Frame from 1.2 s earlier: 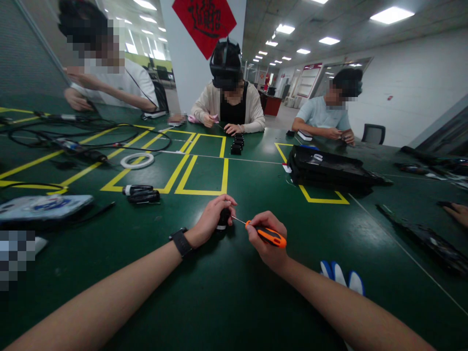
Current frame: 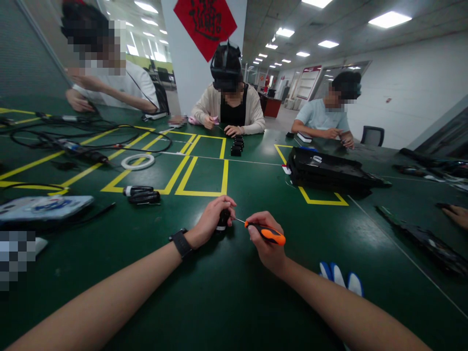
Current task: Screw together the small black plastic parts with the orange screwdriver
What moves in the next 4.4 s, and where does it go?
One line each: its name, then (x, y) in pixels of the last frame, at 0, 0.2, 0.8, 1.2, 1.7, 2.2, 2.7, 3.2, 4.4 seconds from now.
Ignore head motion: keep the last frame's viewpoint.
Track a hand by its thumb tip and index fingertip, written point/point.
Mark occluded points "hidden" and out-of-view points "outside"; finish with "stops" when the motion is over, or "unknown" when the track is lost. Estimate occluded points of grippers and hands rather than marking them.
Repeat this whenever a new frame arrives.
right hand: (251, 227)/(249, 224) (251, 228)/(249, 224) (250, 228)/(248, 225) (248, 235)/(245, 229) (249, 232)/(249, 230) (249, 234)/(245, 233) (250, 233)/(247, 232) (254, 222)/(255, 224) (248, 232)/(249, 228)

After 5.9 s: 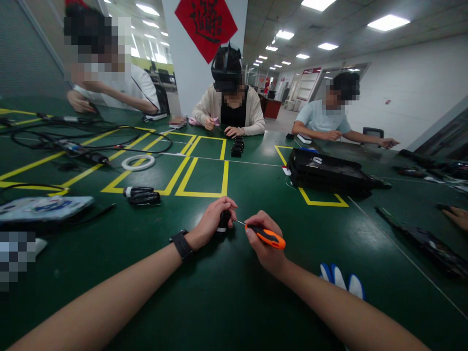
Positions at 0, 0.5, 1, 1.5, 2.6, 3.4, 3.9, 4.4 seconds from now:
orange and black screwdriver: (263, 233) (263, 229) (264, 229) (265, 234) (250, 214) (247, 215) stops
small black plastic part with white band: (224, 220) (224, 221) (224, 221) (224, 221) (219, 210) stops
left hand: (231, 204)/(235, 207) (231, 204)/(236, 207) (231, 204)/(236, 207) (232, 204)/(236, 207) (227, 203)/(224, 199) (226, 201)/(228, 204) (228, 203)/(225, 197) (225, 202)/(224, 202)
right hand: (249, 230)/(248, 227) (253, 230)/(249, 225) (255, 229)/(256, 226) (254, 231)/(256, 230) (255, 219)/(252, 211) (252, 217)/(244, 215) stops

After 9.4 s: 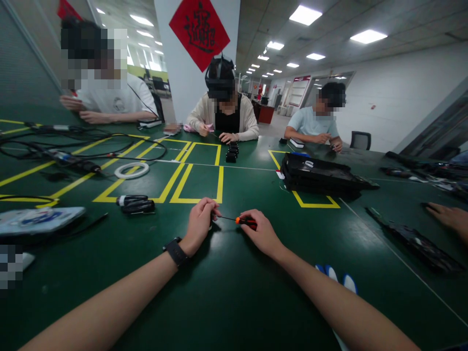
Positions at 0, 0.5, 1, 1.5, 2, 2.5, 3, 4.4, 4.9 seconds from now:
orange and black screwdriver: (242, 221) (243, 220) (246, 223) (243, 230) (243, 239) (243, 252) stops
small black plastic part with white band: (212, 220) (211, 221) (212, 215) (212, 216) (239, 236) (247, 210) hidden (383, 230) (364, 222)
left hand: (215, 203)/(219, 207) (212, 203)/(217, 206) (224, 207)/(220, 210) (221, 204)/(220, 202) (233, 214)/(244, 205) (224, 215)/(230, 214) (220, 214)/(221, 216) (232, 222)/(232, 205) (249, 250)/(253, 227)
right hand: (243, 223)/(240, 218) (244, 224)/(240, 219) (248, 226)/(245, 222) (242, 235)/(243, 229) (231, 242)/(230, 219) (244, 208)/(251, 197) unknown

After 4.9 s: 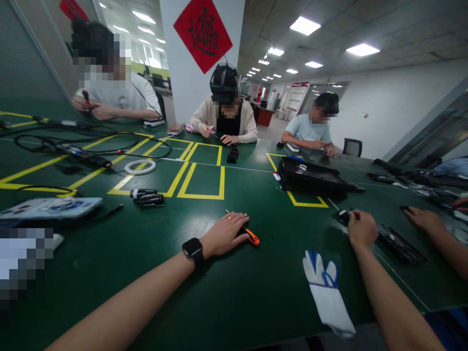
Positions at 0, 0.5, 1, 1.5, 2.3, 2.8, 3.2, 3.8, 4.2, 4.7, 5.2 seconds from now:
orange and black screwdriver: (247, 232) (247, 232) (247, 232) (247, 232) (247, 232) (247, 232) (246, 214) (249, 211) (249, 212) (249, 215) (258, 211)
small black plastic part: (150, 201) (150, 201) (150, 201) (150, 201) (158, 197) (174, 199) (220, 208) stops
left hand: (249, 237)/(253, 219) (249, 235)/(252, 220) (249, 236)/(253, 220) (248, 233)/(252, 219) (168, 194)/(144, 190) (181, 198)/(164, 189) (225, 216)/(221, 191) (220, 212)/(227, 189) (216, 213)/(233, 194) (218, 217)/(232, 204) (228, 218)/(236, 204)
right hand: (351, 211)/(350, 210) (357, 219)/(356, 219) (360, 219)/(360, 215) (347, 215)/(354, 213) (357, 215)/(363, 211) (272, 215)/(271, 210) (244, 216)/(240, 213) (250, 215)/(250, 213) (250, 216)/(249, 214) (248, 220)/(243, 215) (256, 213)/(257, 209)

